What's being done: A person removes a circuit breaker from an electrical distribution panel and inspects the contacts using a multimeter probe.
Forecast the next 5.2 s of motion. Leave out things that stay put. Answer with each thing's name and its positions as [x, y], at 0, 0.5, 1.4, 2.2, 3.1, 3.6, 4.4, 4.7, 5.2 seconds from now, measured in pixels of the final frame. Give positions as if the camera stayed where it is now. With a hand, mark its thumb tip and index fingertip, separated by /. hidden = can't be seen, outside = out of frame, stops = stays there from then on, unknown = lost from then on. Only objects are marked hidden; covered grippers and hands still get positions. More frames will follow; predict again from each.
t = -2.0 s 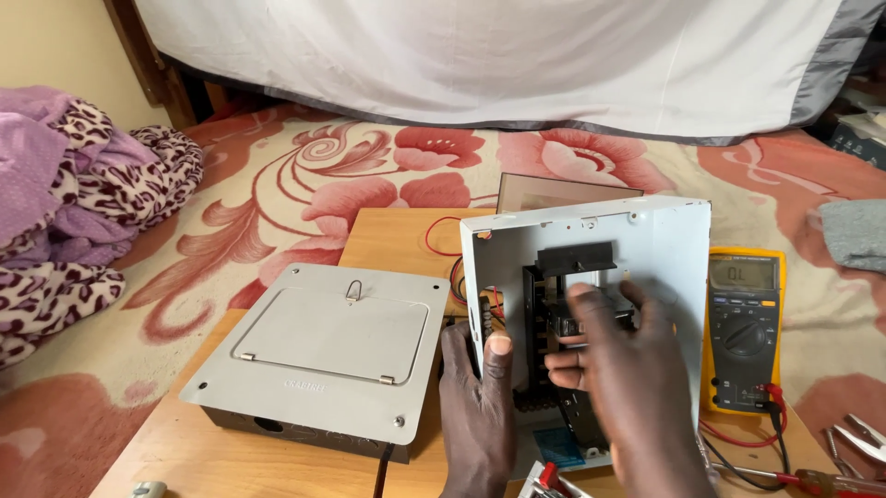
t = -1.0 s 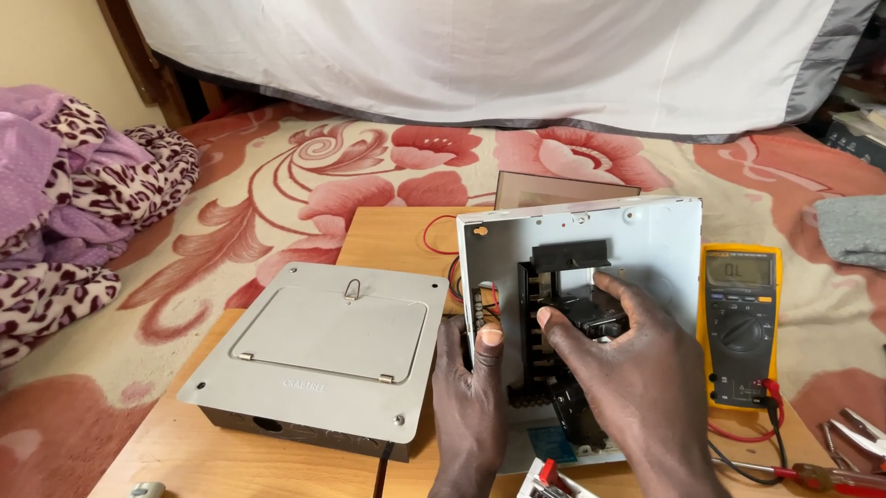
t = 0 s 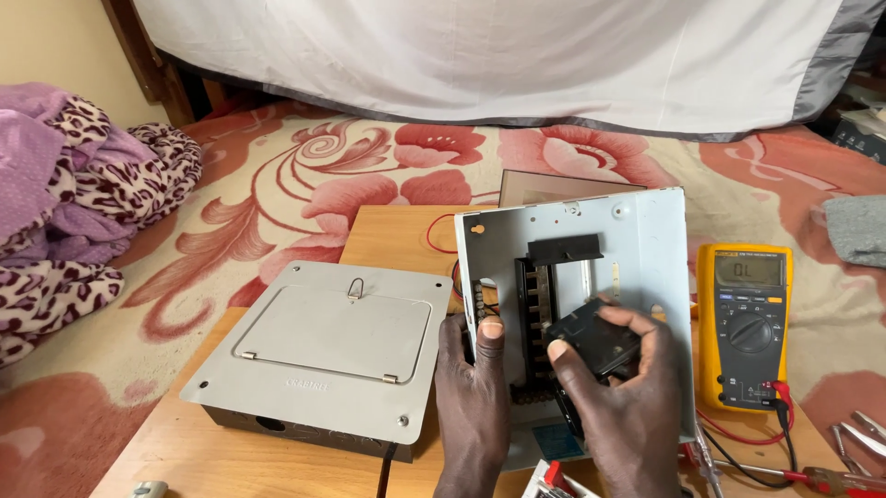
light grey metal distribution panel box: [573, 329] [573, 328] [574, 327] [577, 328] [578, 328] [579, 325] [561, 327] [565, 329] [572, 354]
black circuit breaker with cream label: [595, 338] [649, 335] [653, 342] [650, 340] [601, 384] [622, 367] [628, 360] [627, 365] [621, 368]
black circuit breaker: [568, 411] [568, 411] [568, 411] [568, 411] [594, 388] [606, 378] [625, 366] [626, 371] [629, 374]
left hand: [487, 318]/[495, 321] [486, 317]/[494, 316] [486, 320]/[496, 321] [485, 319]/[498, 306] [489, 322]/[497, 306] [495, 322]/[496, 302] [489, 370]/[501, 307] [484, 372]/[475, 301] [480, 382]/[513, 334]
right hand: [558, 347]/[602, 314] [719, 312]/[627, 304] [708, 318]/[627, 316] [708, 315]/[636, 317] [563, 411]/[617, 332] [582, 380]/[642, 336] [603, 355]/[625, 334] [598, 358]/[620, 342] [598, 357]/[608, 387]

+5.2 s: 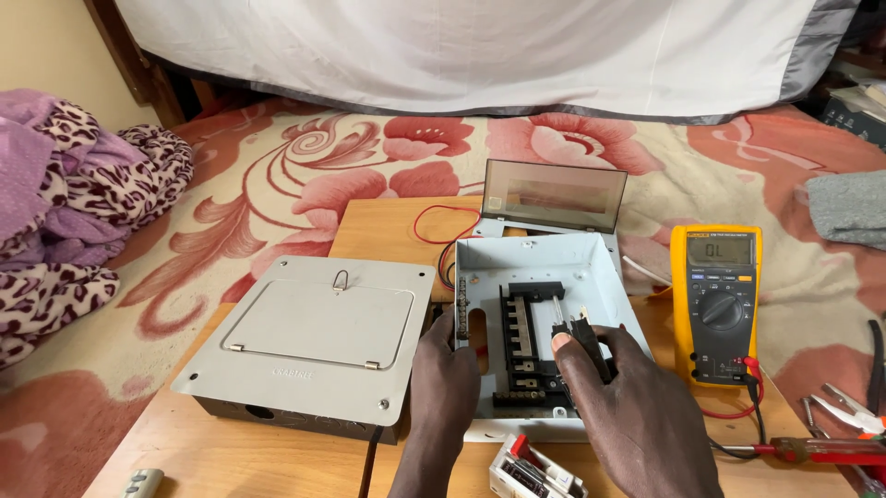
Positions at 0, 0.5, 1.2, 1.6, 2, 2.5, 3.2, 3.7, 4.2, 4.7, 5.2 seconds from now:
black circuit breaker with cream label: [587, 347] [587, 347] [550, 332] [555, 339] [556, 339] [552, 341] [540, 337] [531, 339] [530, 339] [530, 341] [540, 339]
black circuit breaker: [570, 349] [570, 347] [538, 321] [543, 328] [544, 327] [539, 329] [527, 329] [530, 363] [530, 360] [528, 363] [520, 326]
left hand: [455, 365]/[489, 319] [479, 323]/[464, 291] [552, 358]/[532, 313] [554, 368]/[535, 335] [555, 370]/[533, 337] [555, 347]/[532, 319] [507, 325]/[505, 309] [489, 311]/[524, 324] [491, 308]/[522, 327] [504, 320]/[515, 326] [542, 348]/[505, 288]
right hand: [562, 337]/[577, 366] [561, 367]/[570, 346] [534, 392]/[578, 294] [556, 384]/[578, 306] [560, 385]/[574, 305] [531, 388]/[574, 292] [532, 365]/[566, 292] [579, 327]/[563, 316] [576, 326]/[557, 311] [576, 323]/[549, 313] [551, 355]/[553, 324]

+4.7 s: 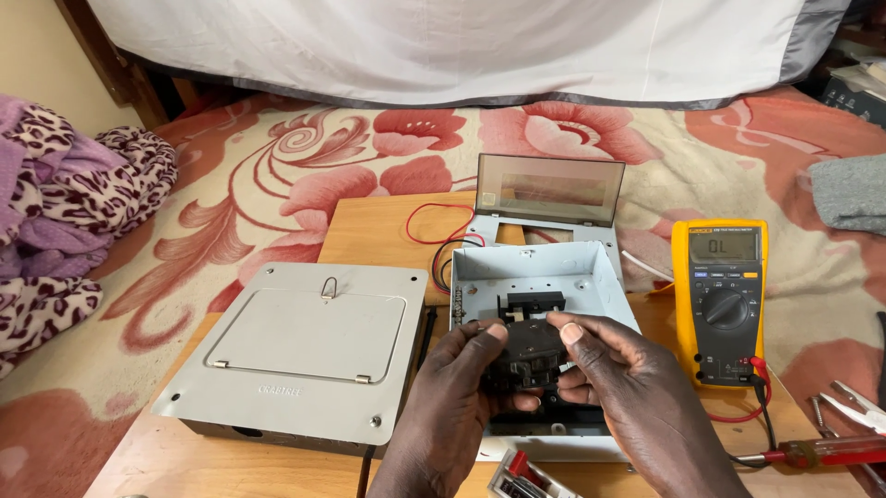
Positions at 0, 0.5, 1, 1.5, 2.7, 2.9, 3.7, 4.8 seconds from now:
black circuit breaker with cream label: [526, 347] [536, 345] [566, 347] [559, 343] [527, 333] [522, 333] [518, 335] [516, 344]
black circuit breaker: [525, 371] [515, 332] [499, 343] [506, 358] hidden hidden [550, 373] [550, 373]
left hand: [498, 326]/[510, 331] [538, 357]/[498, 291] [501, 346]/[504, 309] [511, 369]/[523, 341] [533, 338]/[524, 320] [522, 339]/[509, 324] [526, 339]/[527, 323] [526, 363]/[511, 334]
right hand: [573, 329]/[545, 316] [549, 362]/[550, 328] [589, 330]/[587, 317] [579, 343]/[584, 311] [552, 340]/[548, 307] [561, 338]/[553, 306] [651, 418]/[642, 407] [653, 314]/[648, 323]

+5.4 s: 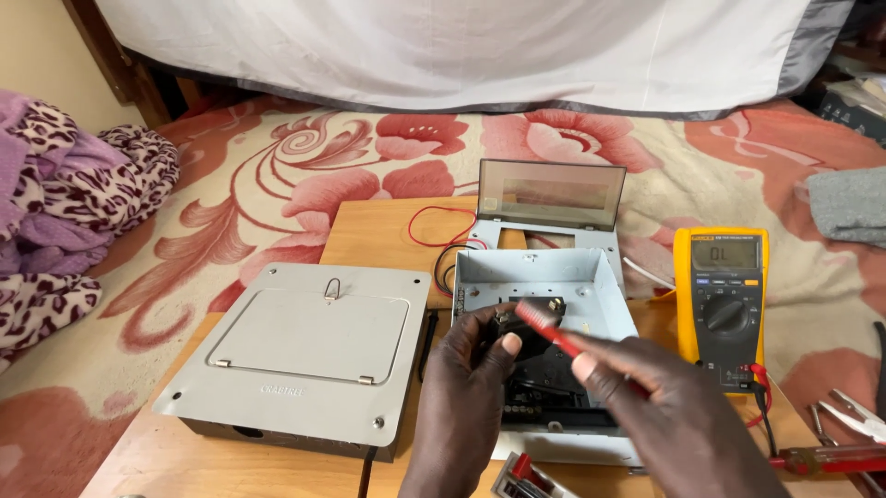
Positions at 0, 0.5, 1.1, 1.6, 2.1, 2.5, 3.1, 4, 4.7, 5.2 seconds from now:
black circuit breaker with cream label: [523, 329] [518, 332] [516, 332] [517, 341] [526, 341] [530, 340] [517, 330] [527, 330] [517, 344] [498, 329]
red toothbrush: [579, 351] [571, 333] [568, 335] [558, 341] [607, 340] [607, 338] [573, 339] [612, 312] [603, 310] [566, 364]
left hand: [515, 341]/[525, 310] [510, 339]/[517, 312] [508, 338]/[515, 317] [525, 347]/[523, 325] [515, 346]/[517, 324] [522, 346]/[525, 325] [519, 352]/[504, 334] [524, 355]/[513, 330] [461, 307]/[502, 300] [470, 315]/[489, 311]
right hand: [584, 367]/[564, 332] [574, 351]/[552, 307] [572, 342]/[546, 319] [554, 342]/[539, 336] [609, 341]/[607, 341] [603, 337]/[599, 336] [579, 344]/[585, 359] [579, 340]/[592, 319] [569, 339]/[562, 334] [557, 353]/[563, 391]

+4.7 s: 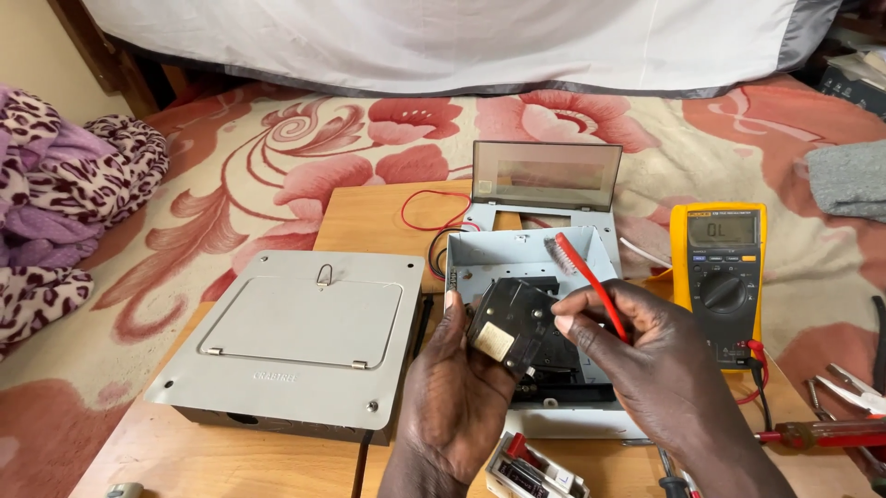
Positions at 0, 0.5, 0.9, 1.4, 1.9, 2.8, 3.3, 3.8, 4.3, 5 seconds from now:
black circuit breaker with cream label: [511, 326] [492, 312] [489, 311] [480, 302] [470, 309] [481, 309] [478, 304] [496, 311] [484, 305] [476, 302]
red toothbrush: [598, 290] [561, 346] [580, 355] [573, 319] [569, 343] [563, 347] [557, 353] [561, 345] [552, 361] [560, 366]
left hand: [453, 290]/[496, 282] [463, 298]/[483, 294] [460, 302]/[490, 291] [502, 304]/[486, 295] [511, 305]/[480, 299] [534, 313]/[506, 294] [527, 315]/[488, 277] [550, 323]/[512, 288] [517, 313]/[460, 272] [506, 306]/[448, 269]
right hand: [564, 320]/[557, 315] [552, 335]/[558, 373] [579, 351]/[574, 385] [575, 326]/[549, 273] [573, 350]/[527, 312] [570, 358]/[539, 307] [561, 366]/[543, 306] [569, 351]/[549, 298] [555, 370]/[539, 317] [564, 379]/[550, 320]

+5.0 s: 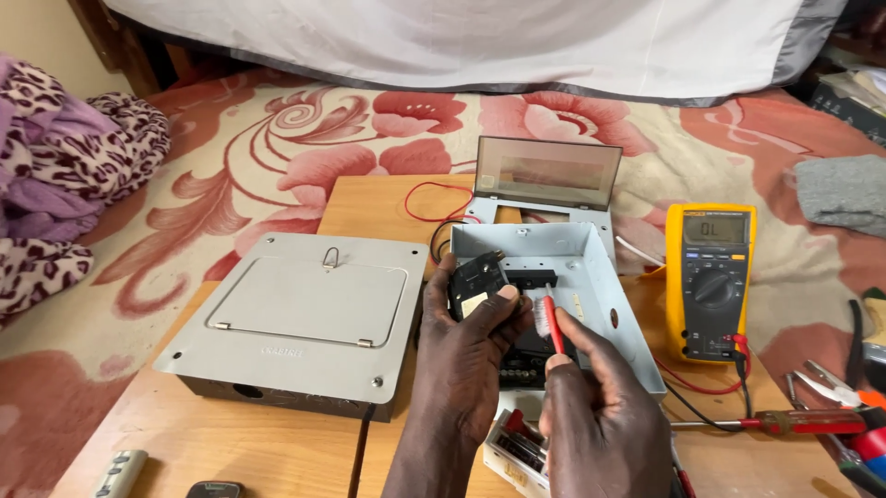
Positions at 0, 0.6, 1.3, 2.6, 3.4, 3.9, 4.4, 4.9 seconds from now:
black circuit breaker with cream label: [479, 288] [476, 291] [488, 291] [497, 300] [499, 302] [518, 304] [500, 303] [545, 334]
red toothbrush: [558, 349] [534, 357] [544, 355] [551, 354] [552, 355] [562, 357] [570, 361] [619, 379]
left hand: [509, 292]/[452, 257] [511, 295]/[455, 253] [516, 297]/[465, 256] [534, 307]/[481, 262] [541, 312]/[487, 262] [549, 333]/[511, 268] [513, 282]/[470, 269] [543, 357]/[555, 316]
right hand: [562, 359]/[550, 306] [535, 365]/[529, 317] [548, 359]/[530, 317] [554, 356]/[546, 311] [557, 353]/[547, 313] [564, 348]/[571, 303] [570, 361]/[570, 317] [614, 312]/[580, 324]

